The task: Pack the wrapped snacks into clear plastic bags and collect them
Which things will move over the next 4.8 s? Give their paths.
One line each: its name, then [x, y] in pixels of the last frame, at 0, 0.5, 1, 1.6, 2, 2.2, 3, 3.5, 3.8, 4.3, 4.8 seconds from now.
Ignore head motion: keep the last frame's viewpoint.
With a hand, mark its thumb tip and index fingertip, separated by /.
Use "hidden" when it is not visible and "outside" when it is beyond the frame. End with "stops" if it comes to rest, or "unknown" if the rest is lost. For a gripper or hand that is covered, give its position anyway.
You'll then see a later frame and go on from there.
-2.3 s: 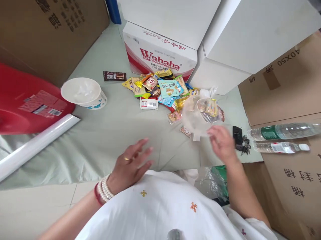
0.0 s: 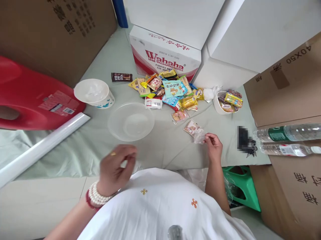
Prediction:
clear plastic bag: [199, 137] [180, 149] [170, 146] [183, 142] [191, 151] [188, 153] [189, 153] [186, 155] [183, 147] [181, 141] [174, 135]
left hand: [135, 154]/[137, 150] [175, 150]/[170, 151] [169, 152]/[164, 153] [155, 142]/[152, 144] [164, 152]/[161, 152] [162, 147]/[162, 144] [179, 144]/[178, 142] [183, 135]/[180, 141] [175, 132]/[173, 136] [160, 124]/[158, 130] [176, 139]/[170, 143]
right hand: [205, 137]/[204, 136] [188, 145]/[188, 145] [175, 146]/[176, 146] [210, 145]/[210, 147] [220, 143]/[220, 144] [212, 135]/[212, 136] [191, 132]/[192, 133] [180, 138]/[183, 137] [200, 127]/[200, 129] [203, 133]/[204, 137] [203, 134]/[200, 136]

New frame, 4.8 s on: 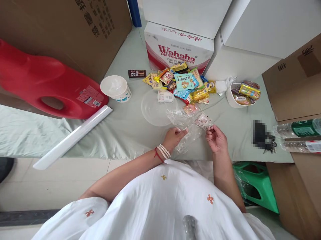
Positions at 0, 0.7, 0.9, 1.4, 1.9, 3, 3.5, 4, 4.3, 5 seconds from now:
clear plastic bag: [186, 127] [181, 127] [184, 132] [192, 137] [196, 139] [190, 134] [190, 133] [189, 133] [188, 135] [188, 140]
bunch of yellow snack sticks: hidden hidden hidden hidden [162, 74] [162, 74] [158, 76] [168, 72] [166, 67] [198, 122]
pale teal snack packet: [185, 81] [185, 81] [185, 81] [185, 81] [185, 81] [191, 83] [196, 87] [200, 90] stops
left hand: [187, 129]/[181, 134] [180, 131]/[175, 133] [179, 131]/[175, 134] [171, 132]/[166, 132] [177, 141]/[185, 135] [174, 147]/[178, 137] stops
right hand: [215, 125]/[212, 128] [200, 131]/[198, 133] [201, 131]/[201, 135] [216, 133]/[217, 136] [214, 137]/[214, 138] [173, 88]/[173, 87] [158, 72]/[159, 71] [163, 75]/[172, 74] [169, 72]/[173, 69] [196, 129]/[195, 126]

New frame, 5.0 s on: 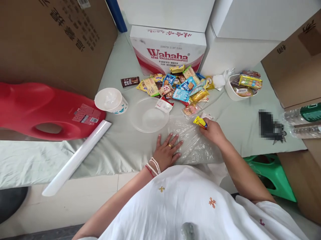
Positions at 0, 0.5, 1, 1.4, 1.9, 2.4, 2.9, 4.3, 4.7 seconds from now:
clear plastic bag: [193, 142] [188, 144] [187, 146] [188, 144] [188, 143] [188, 146] [185, 146] [184, 134] [179, 137]
bunch of yellow snack sticks: [200, 122] [185, 136] [185, 137] [191, 135] [190, 137] [183, 138] [183, 135] stops
left hand: [180, 153]/[183, 141] [174, 154]/[174, 140] [174, 154]/[174, 140] [175, 155]/[174, 140] [175, 155]/[172, 138] [175, 156]/[171, 139] [165, 151]/[165, 139] [169, 131]/[163, 120] [162, 137]/[165, 139]
right hand: [200, 129]/[198, 126] [187, 143]/[185, 131] [188, 144]/[185, 133] [196, 137]/[194, 133] [195, 140]/[192, 136] [188, 140]/[185, 135] [188, 141]/[183, 135] [188, 125]/[183, 126] [192, 141]/[182, 139]

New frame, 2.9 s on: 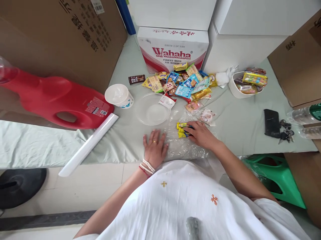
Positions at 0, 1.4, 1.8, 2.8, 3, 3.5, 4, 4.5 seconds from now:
clear plastic bowl: [153, 110] [153, 110] [153, 110] [153, 110] [153, 110] [153, 110] [153, 110] [145, 108]
clear plastic bag: [186, 141] [185, 130] [180, 132] [194, 130] [192, 130] [184, 127] [197, 113] [207, 116]
bunch of yellow snack sticks: [184, 130] [187, 130] [186, 131] [193, 130] [190, 130] [183, 125] [197, 113] [207, 116]
left hand: [165, 145]/[167, 134] [171, 127]/[165, 116] [163, 131]/[166, 133] [186, 131]/[186, 134] [185, 130]/[183, 123] [182, 130]/[180, 128] [160, 125]/[159, 125] [147, 116]/[141, 114]
right hand: [188, 137]/[183, 130] [188, 121]/[184, 122] [192, 136]/[183, 134] [207, 125]/[212, 121] [205, 127]/[208, 125] [184, 139]/[179, 129] [201, 120]/[200, 111] unknown

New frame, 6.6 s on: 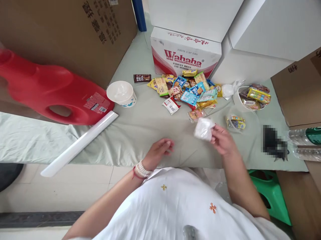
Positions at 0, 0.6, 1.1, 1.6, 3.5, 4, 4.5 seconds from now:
paper bowl of bagged snacks: [252, 99] [252, 99] [252, 99] hidden [265, 92] stops
clear plastic bag: [204, 129] [191, 143] [167, 148] [168, 147] hidden hidden [170, 148]
left hand: [172, 142]/[174, 144] [193, 144]/[192, 146] [160, 140]/[155, 149] [164, 140]/[158, 148] unknown
right hand: [210, 126]/[209, 127] [196, 147]/[195, 146] [259, 113]/[262, 108] unknown

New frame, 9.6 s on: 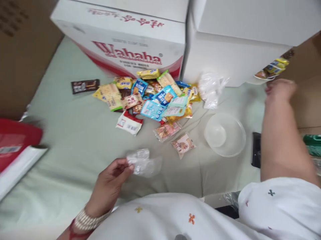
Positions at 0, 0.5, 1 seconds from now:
clear plastic bag: [143, 163] [152, 163] [145, 160]
left hand: [135, 165]/[130, 164] [137, 171]/[139, 168] [132, 179]/[136, 176]

